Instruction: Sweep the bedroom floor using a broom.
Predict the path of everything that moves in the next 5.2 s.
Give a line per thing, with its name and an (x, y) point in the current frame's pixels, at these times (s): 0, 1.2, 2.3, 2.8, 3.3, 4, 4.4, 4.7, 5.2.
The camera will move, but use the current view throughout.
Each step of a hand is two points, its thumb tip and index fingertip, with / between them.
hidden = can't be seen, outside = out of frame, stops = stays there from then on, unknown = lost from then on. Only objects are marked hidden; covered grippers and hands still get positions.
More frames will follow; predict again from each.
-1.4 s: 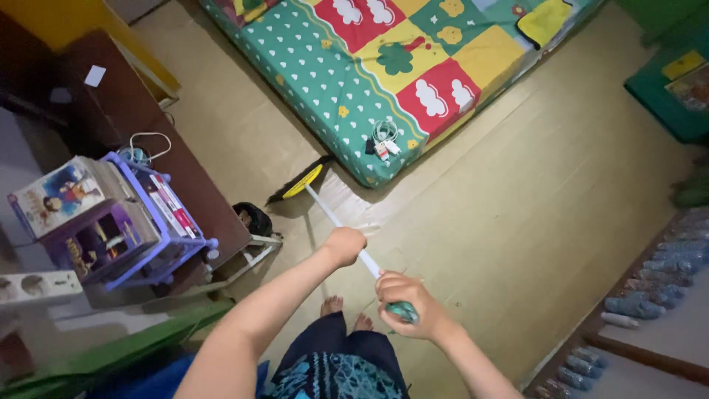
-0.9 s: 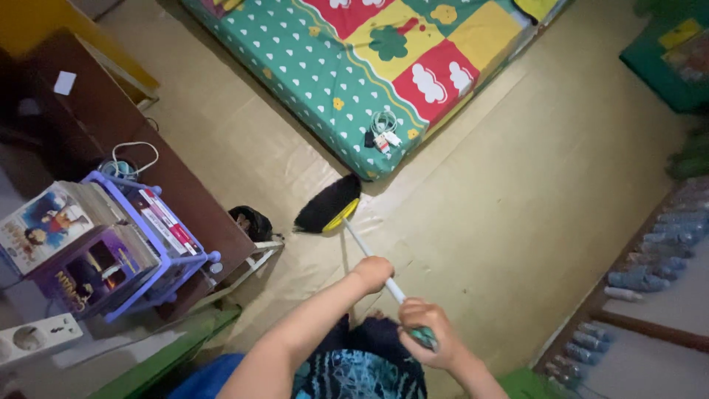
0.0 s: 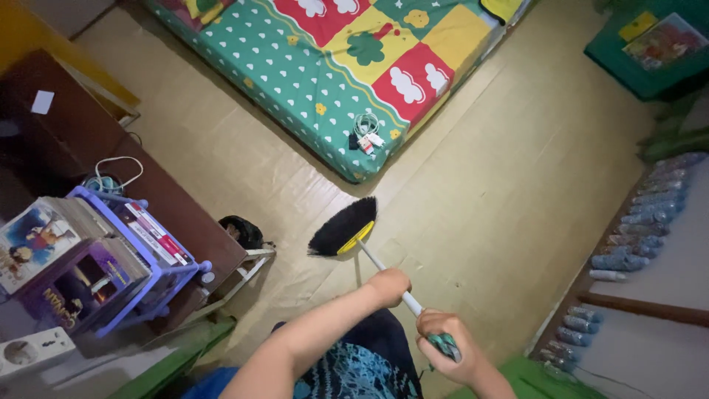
broom with black bristles and yellow head: (361, 244) (407, 262) (395, 144) (424, 135) (425, 207) (333, 323) (273, 325) (261, 313) (274, 288)
left hand: (397, 294)/(402, 294) (454, 285)/(454, 282) (441, 144)/(439, 146) (444, 114)/(441, 115) (437, 163)/(433, 162) (378, 266)/(378, 262) (334, 275)/(333, 273) (323, 265)/(321, 262) (329, 249)/(326, 244)
right hand: (417, 337)/(426, 335) (563, 342)/(579, 359) (534, 70)/(553, 89) (552, 9)/(565, 16) (552, 68)/(561, 58) (497, 237)/(499, 227) (415, 255)/(414, 249) (378, 240)/(380, 233) (370, 219)/(374, 213)

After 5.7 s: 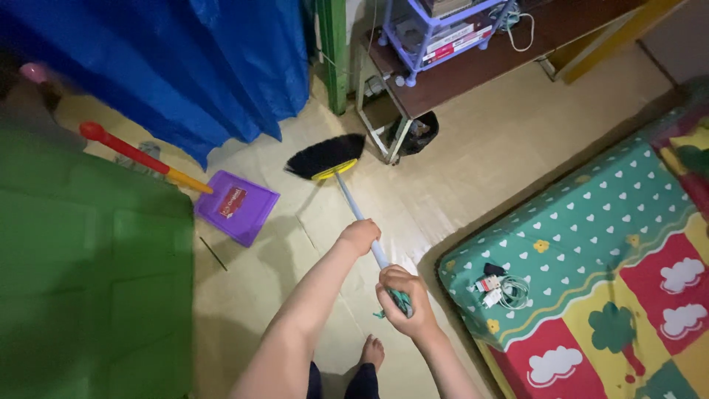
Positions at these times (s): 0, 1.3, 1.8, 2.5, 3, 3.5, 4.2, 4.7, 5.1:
broom with black bristles and yellow head: (341, 183) (324, 238) (260, 184) (242, 165) (265, 189) (309, 225) (358, 285) (365, 304) (333, 287)
left hand: (367, 241)/(376, 240) (362, 297)/(371, 295) (309, 240)/(315, 241) (285, 218)/(290, 218) (300, 237)/(311, 234) (342, 262)/(351, 261) (383, 331)/(388, 327) (393, 355)/(398, 351) (385, 341)/(397, 339)
right hand: (379, 289)/(386, 296) (358, 386)/(363, 394) (282, 320)/(289, 330) (267, 270)/(276, 272) (285, 291)/(291, 292) (343, 332)/(348, 334) outside outside outside

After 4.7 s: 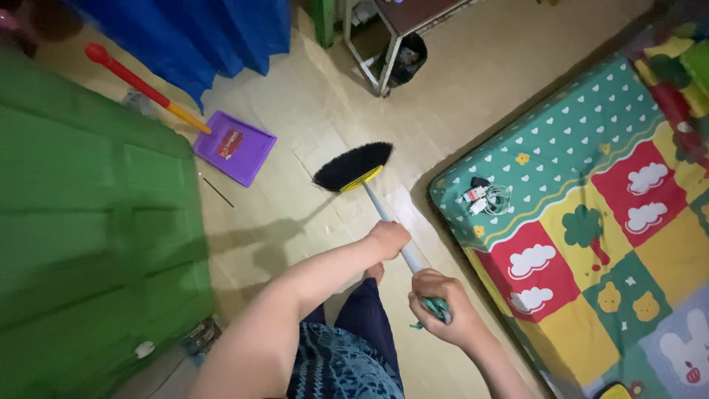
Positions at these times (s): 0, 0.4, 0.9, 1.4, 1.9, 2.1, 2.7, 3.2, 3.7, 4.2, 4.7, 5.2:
broom with black bristles and yellow head: (369, 191) (342, 164) (253, 84) (214, 65) (252, 100) (271, 114) (304, 160) (324, 175) (329, 178) (336, 174) (318, 171) (312, 171)
left hand: (392, 248)/(396, 245) (387, 226)/(396, 225) (306, 160)/(311, 159) (256, 141)/(261, 142) (293, 168)/(299, 169) (308, 178)/(315, 178) (346, 211)/(354, 196) (368, 223)/(373, 207) (364, 219)/(369, 208) (374, 218)/(375, 208) (362, 228)/(368, 213) (357, 233)/(368, 215)
right hand: (412, 298)/(426, 303) (395, 272)/(409, 282) (289, 196)/(292, 192) (229, 165)/(231, 160) (267, 188)/(277, 184) (290, 205)/(300, 201) (346, 255)/(349, 249) (366, 246)/(371, 227) (367, 245)/(369, 225) (374, 244)/(378, 226) (364, 254)/(377, 255) (359, 261)/(374, 266)

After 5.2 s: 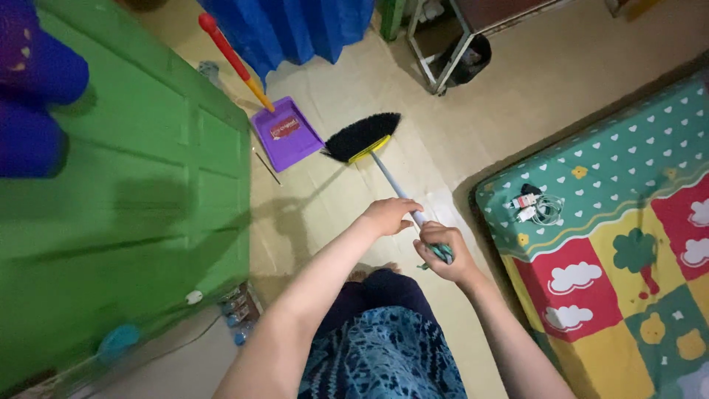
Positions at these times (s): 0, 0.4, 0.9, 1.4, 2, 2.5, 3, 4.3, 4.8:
broom with black bristles and yellow head: (377, 161) (382, 175) (397, 192) (437, 220) (464, 237) (498, 160) (493, 156) (480, 215) (468, 251)
left hand: (408, 224)/(420, 208) (411, 233)/(422, 223) (425, 249)/(432, 236) (458, 269)/(464, 256) (479, 276)/(482, 271) (487, 218)/(491, 219) (473, 217)/(471, 211) (463, 262)/(470, 260) (454, 289)/(457, 282)
right hand: (415, 244)/(428, 251) (419, 261)/(430, 268) (439, 283)/(456, 289) (494, 312)/(507, 315) (547, 355)/(561, 357) (539, 321)/(554, 311) (486, 262)/(492, 256) (486, 332)/(499, 329) (468, 365)/(480, 362)

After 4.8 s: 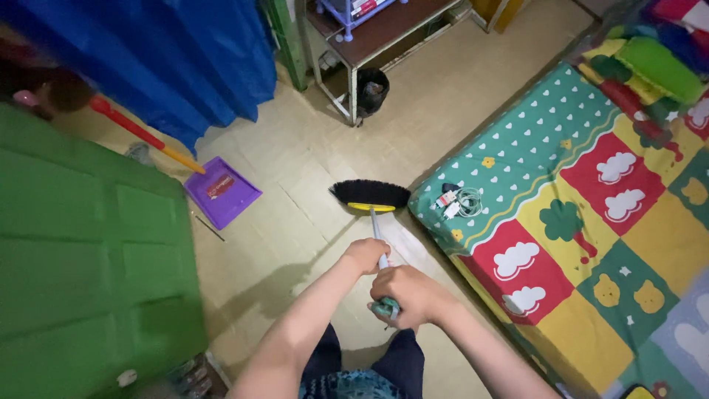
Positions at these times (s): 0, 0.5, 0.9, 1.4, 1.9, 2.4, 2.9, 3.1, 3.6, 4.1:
broom with black bristles and yellow head: (373, 216) (349, 235) (342, 253) (319, 194) (317, 110) (313, 141) (320, 171) (320, 184) (339, 224) (340, 241)
left hand: (381, 264)/(383, 258) (361, 276)/(363, 269) (359, 288)/(363, 281) (348, 252)/(347, 244) (325, 188)/(333, 174) (330, 205)/(336, 202) (337, 226)/(343, 220) (338, 235)/(344, 229) (353, 259)/(356, 254) (358, 268)/(362, 261)
right hand: (375, 311)/(387, 305) (341, 327)/(354, 322) (335, 352)/(355, 345) (326, 341)/(344, 332) (314, 226)/(318, 222) (318, 240)/(326, 237) (324, 258)/(335, 253) (325, 274)/(336, 268) (376, 321)/(370, 307) (375, 329)/(377, 317)

